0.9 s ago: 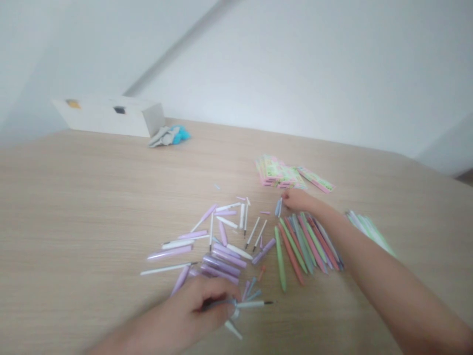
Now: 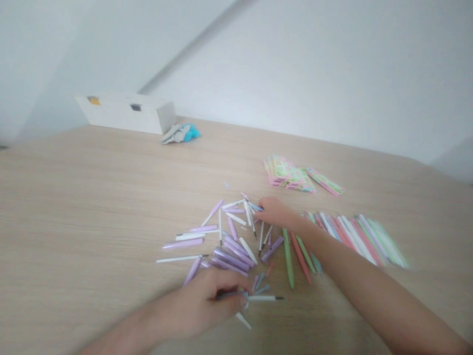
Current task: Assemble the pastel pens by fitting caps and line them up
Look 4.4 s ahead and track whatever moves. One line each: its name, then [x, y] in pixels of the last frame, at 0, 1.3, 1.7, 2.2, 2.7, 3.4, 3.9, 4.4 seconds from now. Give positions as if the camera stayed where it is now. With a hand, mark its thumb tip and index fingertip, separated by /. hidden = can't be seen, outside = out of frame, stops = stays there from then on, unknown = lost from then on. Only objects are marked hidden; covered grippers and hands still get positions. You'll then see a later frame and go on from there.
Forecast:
white pen refill: [264, 298] [265, 299] [264, 298] [266, 298] [264, 299] [260, 285] [251, 264] [260, 270]
light blue pen cap: [256, 208] hidden [273, 196] [273, 196] [283, 188] [263, 207] [259, 216] [259, 216]
left hand: [245, 299]/[254, 304] [244, 301]/[251, 308] [241, 301]/[250, 308] [241, 306]/[252, 309] [243, 302]/[252, 307] [243, 288]/[250, 291] [238, 272]/[245, 267] [250, 287]/[258, 277]
right hand: [257, 213]/[260, 215] [257, 197]/[251, 197] [225, 187]/[227, 184] [234, 197]/[232, 199] [288, 194]/[283, 188] [266, 209]/[266, 209] [277, 227]/[264, 232] [270, 268]/[263, 266]

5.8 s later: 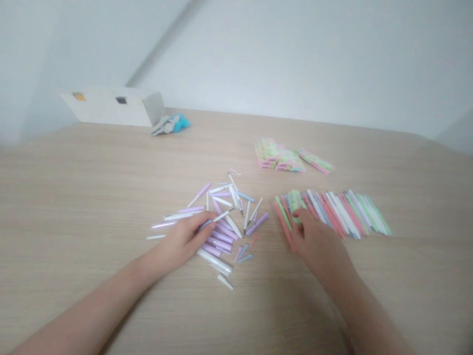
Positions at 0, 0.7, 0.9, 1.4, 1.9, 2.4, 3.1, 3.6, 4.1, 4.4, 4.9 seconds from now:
white pen refill: [222, 215] [223, 215] [223, 216] [223, 216] [218, 207] [208, 205] [211, 205] [210, 205] [209, 203] stops
purple pen with tip: [257, 224] [257, 224] [257, 224] [257, 224] [257, 224] [234, 222] [246, 209] [244, 206] [243, 204] [238, 201] [238, 201]
coral red pen: [283, 223] [281, 215] [282, 212] [285, 208] [288, 220] stops
left hand: [214, 225]/[221, 225] [215, 226]/[221, 227] [215, 227]/[219, 229] [215, 227]/[221, 230] [212, 218]/[217, 219] [206, 212]/[209, 219] [207, 212]/[210, 219] [206, 213]/[209, 219] [206, 211]/[208, 217] [205, 211]/[206, 218] [202, 211]/[204, 219]
right hand: [296, 225]/[292, 217] [285, 229]/[282, 229] [287, 227]/[285, 226] [291, 225]/[288, 220] [267, 230]/[259, 211] [245, 220]/[236, 216] [253, 214]/[249, 213] [257, 209]/[254, 207] [267, 202]/[268, 196] [252, 216]/[249, 211] [226, 231]/[214, 231]

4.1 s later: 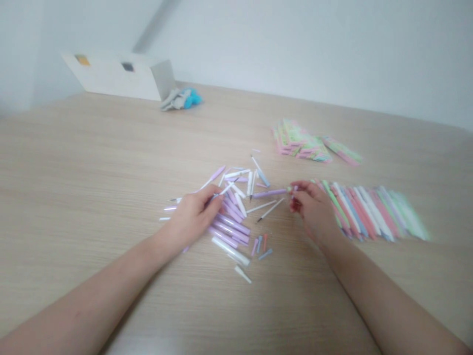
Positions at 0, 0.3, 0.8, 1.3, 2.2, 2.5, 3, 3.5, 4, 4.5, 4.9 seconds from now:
white pen refill: [227, 188] [225, 189] [223, 188] [215, 182] [204, 169] [200, 168] [200, 171] [198, 167] [196, 166] stops
left hand: [223, 198]/[224, 205] [222, 197]/[222, 205] [219, 196]/[219, 205] [213, 189]/[214, 200] [201, 180]/[205, 187] [196, 178]/[200, 184] [197, 180]/[198, 189] [195, 176]/[199, 186] [192, 176]/[197, 185] stops
right hand: [291, 192]/[291, 186] [272, 207]/[268, 200] [244, 222]/[231, 220] [243, 211]/[241, 208] [263, 195]/[261, 190] [257, 198]/[250, 193] [251, 203]/[238, 189] [240, 218]/[227, 204] [243, 226]/[229, 223] [248, 218]/[236, 217] [255, 205]/[244, 204]

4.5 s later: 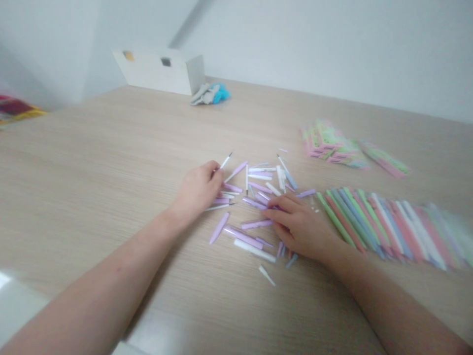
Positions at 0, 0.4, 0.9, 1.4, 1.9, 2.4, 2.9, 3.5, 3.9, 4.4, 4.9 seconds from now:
white pen refill: [225, 162] [224, 161] [224, 161] [224, 161] [224, 161] [223, 160] [219, 156] [204, 147] [206, 147] [208, 148] [223, 153]
purple pen barrel: [219, 228] [219, 228] [219, 228] [219, 228] [219, 228] [219, 228] [219, 228] [221, 235] [234, 244] [261, 274] [261, 274]
white pen barrel: [254, 250] [254, 250] [254, 250] [254, 250] [255, 226] [270, 201] [267, 209] hidden hidden hidden hidden
purple pen barrel: [244, 238] [244, 238] [244, 238] [244, 238] [249, 219] [250, 220] [250, 220] hidden hidden hidden hidden
purple pen barrel: [256, 225] [261, 221] [262, 222] [249, 215] [251, 211] [260, 208] hidden hidden hidden hidden hidden
purple pen barrel: [220, 201] [220, 201] [220, 201] [220, 201] [220, 201] [220, 201] [220, 201] [206, 204] [224, 222] [235, 222] [236, 220]
white pen refill: [219, 207] [219, 207] [219, 207] [219, 207] [219, 207] [219, 207] [219, 207] [205, 227] [214, 240] [220, 237] [220, 237]
left hand: [222, 172]/[224, 180] [221, 172]/[223, 181] [221, 171]/[223, 179] [220, 171]/[223, 180] [221, 172]/[224, 180] [220, 171]/[223, 179] [217, 167]/[220, 175] [203, 156]/[207, 160] [203, 157]/[208, 161] [205, 158]/[210, 162] [218, 161]/[223, 165]
right hand: [274, 220]/[261, 217] [282, 207]/[270, 204] [295, 215]/[282, 221] [264, 244]/[258, 234] [264, 229]/[260, 227] [280, 208]/[272, 204] [281, 207]/[271, 200] [226, 220]/[213, 201] [247, 237]/[230, 219] [253, 201]/[241, 200] [249, 221]/[246, 222]

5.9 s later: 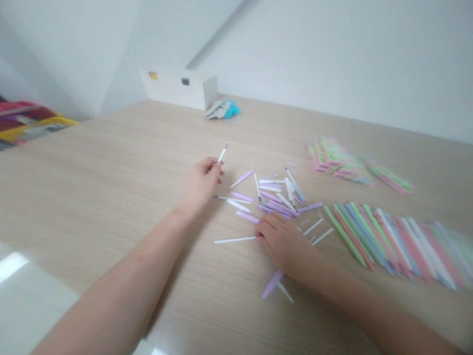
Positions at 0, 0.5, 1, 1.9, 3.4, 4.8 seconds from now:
white pen refill: [222, 154] [219, 155] [221, 159] [233, 162] [259, 180] [282, 206]
blue pen barrel: hidden hidden hidden hidden [238, 205] [268, 218]
light blue pen cap: [299, 194] [299, 194] [299, 194] [299, 194] [301, 196] [299, 237]
left hand: [221, 164]/[224, 164] [219, 166]/[222, 167] [221, 168]/[223, 171] [233, 171]/[234, 174] [257, 191]/[254, 198] [284, 225]/[283, 225]
right hand: [259, 235]/[257, 240] [265, 231]/[256, 233] [278, 186]/[270, 184] [252, 221]/[253, 218] [304, 194]/[303, 195] [305, 252]/[303, 236]

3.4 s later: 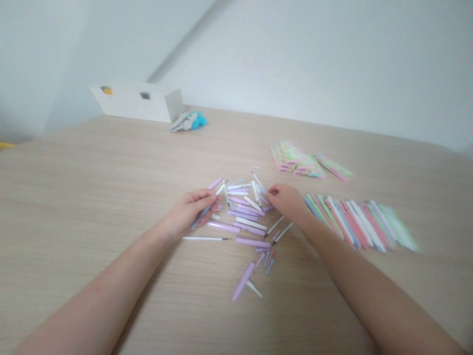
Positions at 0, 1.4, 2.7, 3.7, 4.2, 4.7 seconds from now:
white pen refill: [221, 187] [240, 209] [240, 210] [204, 178] stops
blue pen barrel: [202, 214] [228, 221] [229, 221] [201, 191] stops
light blue pen cap: [266, 195] [252, 234] [248, 226] [217, 185] stops
left hand: [220, 198]/[218, 204] [241, 226]/[243, 226] [243, 225]/[251, 228] [214, 188]/[217, 184] [212, 188]/[214, 187] [211, 187]/[214, 186]
right hand: [269, 194]/[269, 194] [258, 247]/[253, 232] [248, 236]/[246, 226] [252, 175]/[253, 178] [226, 196]/[229, 197] [217, 199]/[229, 202]

